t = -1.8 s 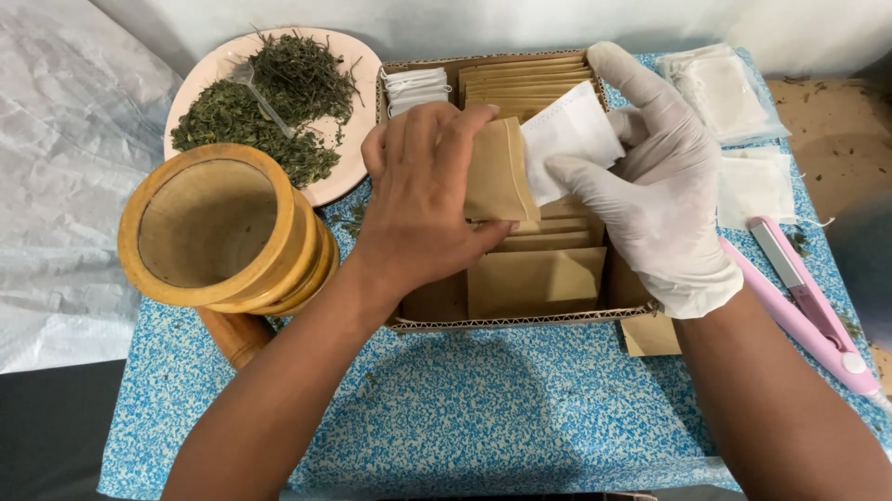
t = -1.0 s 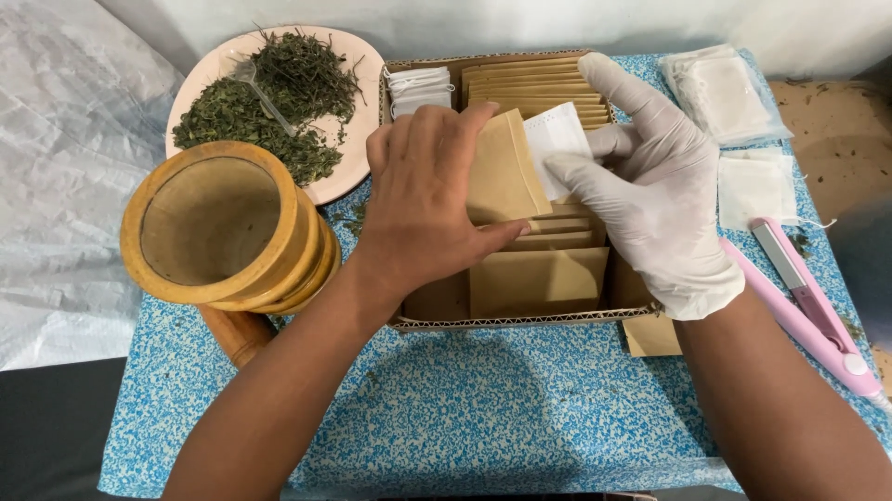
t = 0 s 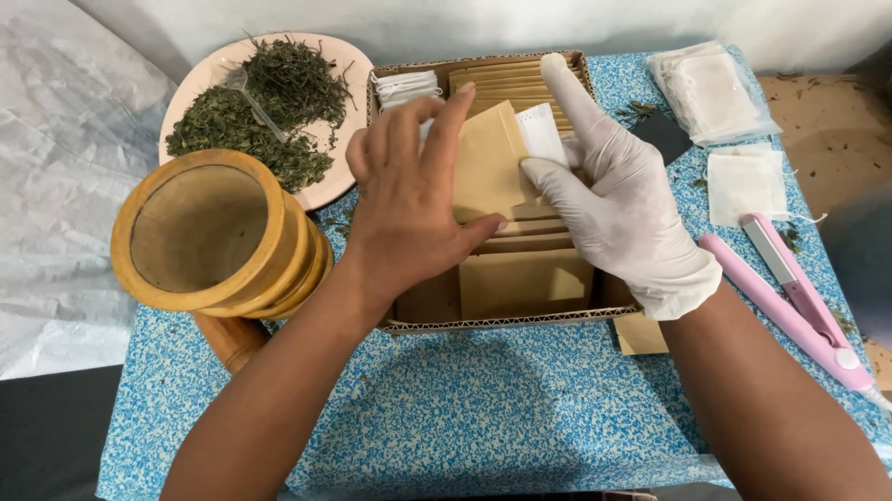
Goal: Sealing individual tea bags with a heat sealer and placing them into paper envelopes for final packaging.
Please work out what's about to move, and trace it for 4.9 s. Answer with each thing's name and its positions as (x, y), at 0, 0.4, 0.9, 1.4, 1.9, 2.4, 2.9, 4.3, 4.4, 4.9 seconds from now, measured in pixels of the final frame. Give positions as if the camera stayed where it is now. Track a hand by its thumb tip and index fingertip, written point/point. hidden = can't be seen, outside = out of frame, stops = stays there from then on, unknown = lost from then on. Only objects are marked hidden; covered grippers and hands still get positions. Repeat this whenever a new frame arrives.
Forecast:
brown paper envelope: (488, 164) (469, 144) (473, 144) (476, 139) (470, 139) (469, 146) (468, 148) (479, 137) (478, 136) (484, 144)
white tea bag: (539, 139) (525, 118) (531, 110) (537, 101) hidden hidden hidden hidden hidden hidden
left hand: (513, 219)/(466, 91) (499, 198)/(448, 86) (498, 213)/(441, 77) (498, 203)/(443, 87) (496, 206)/(440, 101) (493, 214)/(438, 117) (491, 212)/(437, 120) (501, 214)/(431, 117) (512, 217)/(435, 112) (497, 219)/(438, 119)
right hand: (530, 166)/(552, 65) (490, 176)/(519, 29) (490, 150)/(494, 49) (494, 131)/(530, 28) (498, 127)/(553, 11) (492, 138)/(531, 32) (497, 145)/(499, 47) (515, 118)/(537, 36) (514, 119)/(536, 32) (495, 144)/(527, 29)

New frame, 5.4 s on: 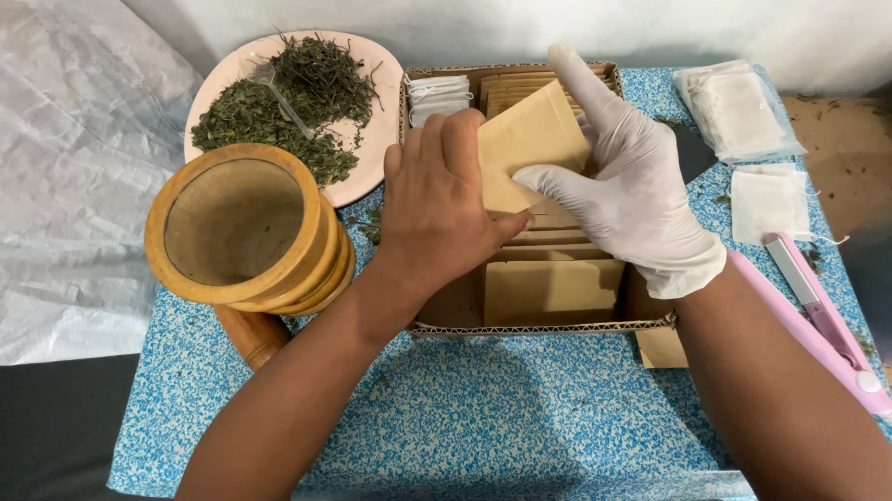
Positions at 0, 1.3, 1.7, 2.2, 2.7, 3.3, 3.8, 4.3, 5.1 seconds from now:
brown paper envelope: (521, 152) (510, 158) (496, 155) (500, 158) (502, 159) (506, 160) (507, 162) (509, 162) (506, 151)
left hand: (527, 220)/(479, 129) (532, 216)/(472, 90) (507, 210)/(475, 93) (509, 212)/(480, 99) (526, 209)/(481, 95) (541, 212)/(482, 105) (532, 208)/(480, 112) (531, 213)/(482, 112) (543, 210)/(467, 91)
right hand: (519, 172)/(557, 51) (576, 113)/(582, 58) (564, 149)/(546, 104) (557, 136)/(556, 76) (544, 155)/(566, 50) (540, 154)/(607, 28) (534, 158)/(556, 68) (526, 182)/(550, 58) (542, 140)/(572, 48)

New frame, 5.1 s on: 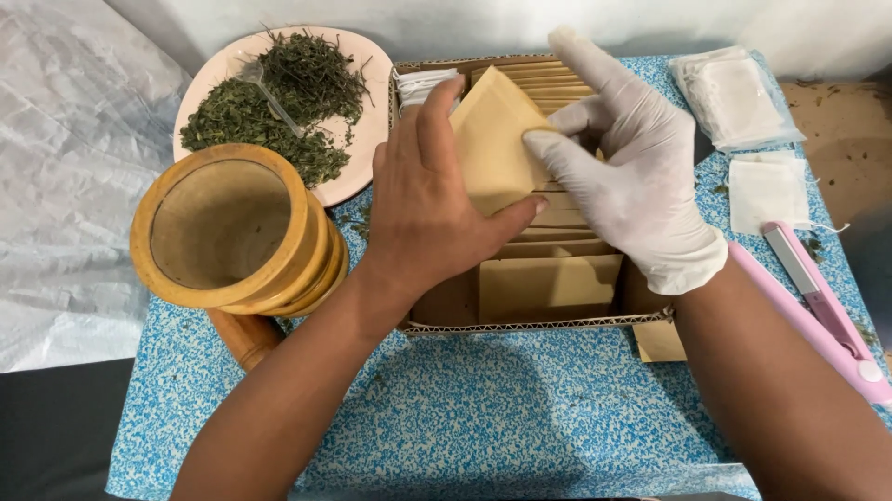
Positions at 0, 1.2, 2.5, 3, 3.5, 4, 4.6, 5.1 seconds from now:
brown paper envelope: (496, 145) (535, 179) hidden (597, 216) stops
pink heat sealer: (814, 313) (814, 313) (814, 313) (814, 313) (806, 283) (743, 191) (654, 128) (656, 144)
left hand: (536, 204)/(454, 84) (535, 201)/(482, 97) (723, 273)/(671, 131) (837, 378)/(807, 245) (849, 370)/(809, 255) (655, 282)/(622, 177) (534, 190)/(481, 121) (573, 209)/(524, 137)
right hand: (532, 133)/(561, 37) (579, 109)/(575, 40) (672, 222)/(679, 153) (786, 298)/(844, 227) (763, 311)/(806, 249) (670, 231)/(731, 128) (600, 159)/(645, 75) (615, 181)/(652, 96)

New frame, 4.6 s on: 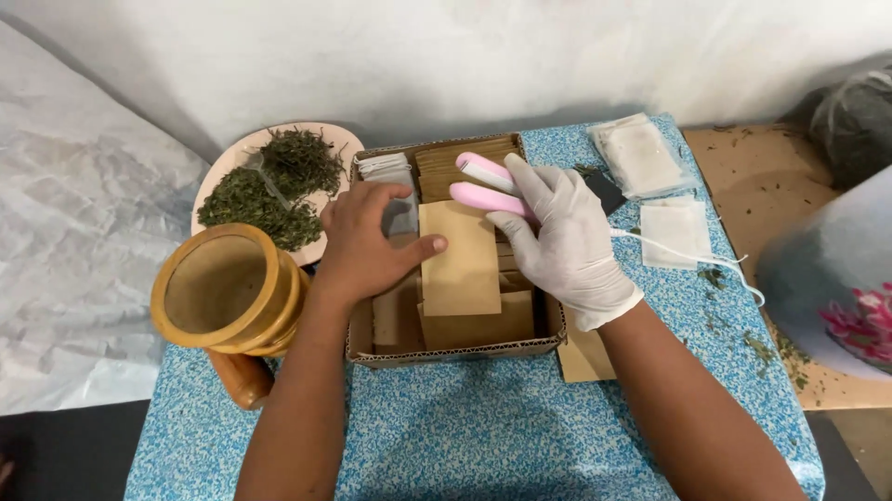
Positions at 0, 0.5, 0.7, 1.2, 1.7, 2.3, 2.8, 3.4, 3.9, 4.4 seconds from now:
brown paper envelope: (459, 259) (459, 259) (459, 259) (459, 259) (459, 259) (459, 259) (472, 259) (460, 258) (457, 251) (442, 239)
pink heat sealer: (513, 196) (519, 207) (518, 209) (515, 210) (517, 208) (520, 205) (522, 203) (514, 210) (522, 212) (481, 196)
left hand: (445, 244)/(408, 193) (470, 257)/(440, 204) (474, 262)/(441, 205) (479, 260)/(436, 208) (481, 261)/(431, 214) (472, 259)/(435, 240) (466, 251)/(433, 237) (458, 249)/(431, 238) (458, 236)/(444, 224) (452, 221)/(430, 210)
right hand: (491, 218)/(508, 159) (506, 233)/(518, 172) (505, 236)/(515, 175) (507, 234)/(515, 174) (508, 234)/(516, 174) (510, 231)/(523, 169) (511, 232)/(523, 171) (505, 223)/(508, 203) (527, 235)/(531, 179) (485, 208)/(484, 171)

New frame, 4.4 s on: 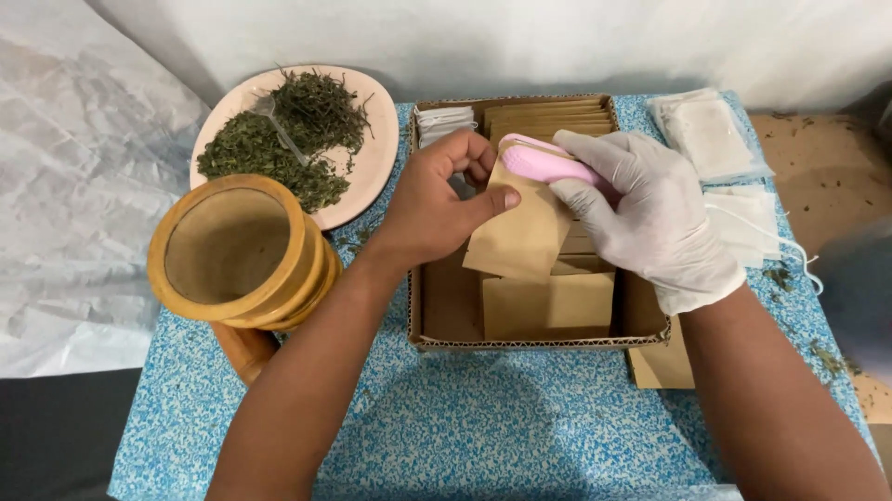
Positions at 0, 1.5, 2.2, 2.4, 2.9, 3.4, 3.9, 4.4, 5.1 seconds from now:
brown paper envelope: (521, 216) (512, 224) (530, 213) (532, 215) (529, 227) (528, 237) (533, 234) (514, 214) (510, 226)
pink heat sealer: (564, 167) (568, 200) (580, 198) (579, 197) (574, 194) (570, 200) (568, 198) (538, 164) (540, 172)
left hand: (516, 194)/(491, 179) (504, 215)/(486, 207) (530, 211)/(539, 198) (530, 217)/(498, 227) (533, 224)/(507, 235) (540, 224)/(481, 229) (536, 216)/(493, 233) (527, 200)/(512, 119) (524, 190)/(510, 168)
right hand: (560, 182)/(562, 137) (560, 215)/(563, 184) (575, 207)/(569, 181) (577, 202)/(568, 199) (570, 208)/(570, 181) (570, 204)/(582, 228) (565, 207)/(580, 223) (532, 169)/(562, 185) (532, 179)/(551, 191)

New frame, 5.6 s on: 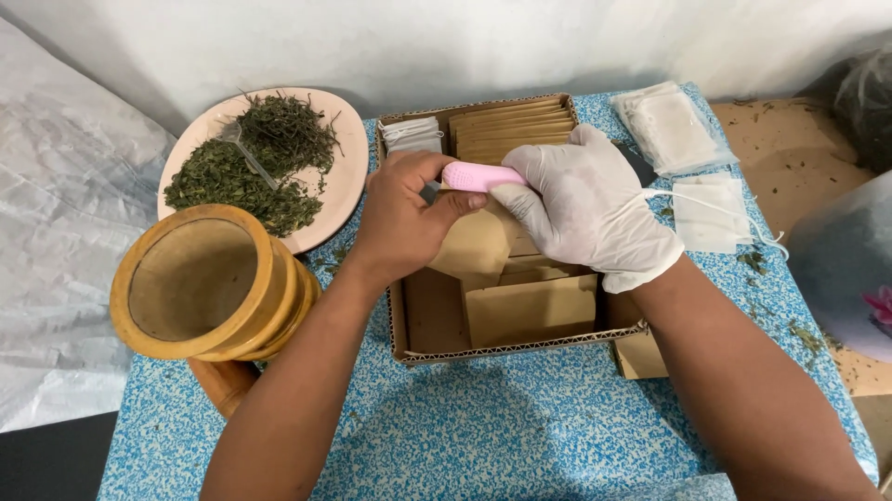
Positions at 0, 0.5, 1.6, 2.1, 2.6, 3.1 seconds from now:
left hand: (488, 195)/(465, 190) (500, 215)/(473, 176) (496, 203)/(456, 205) (501, 205)/(493, 184) (501, 215)/(466, 216) (499, 215)/(459, 217)

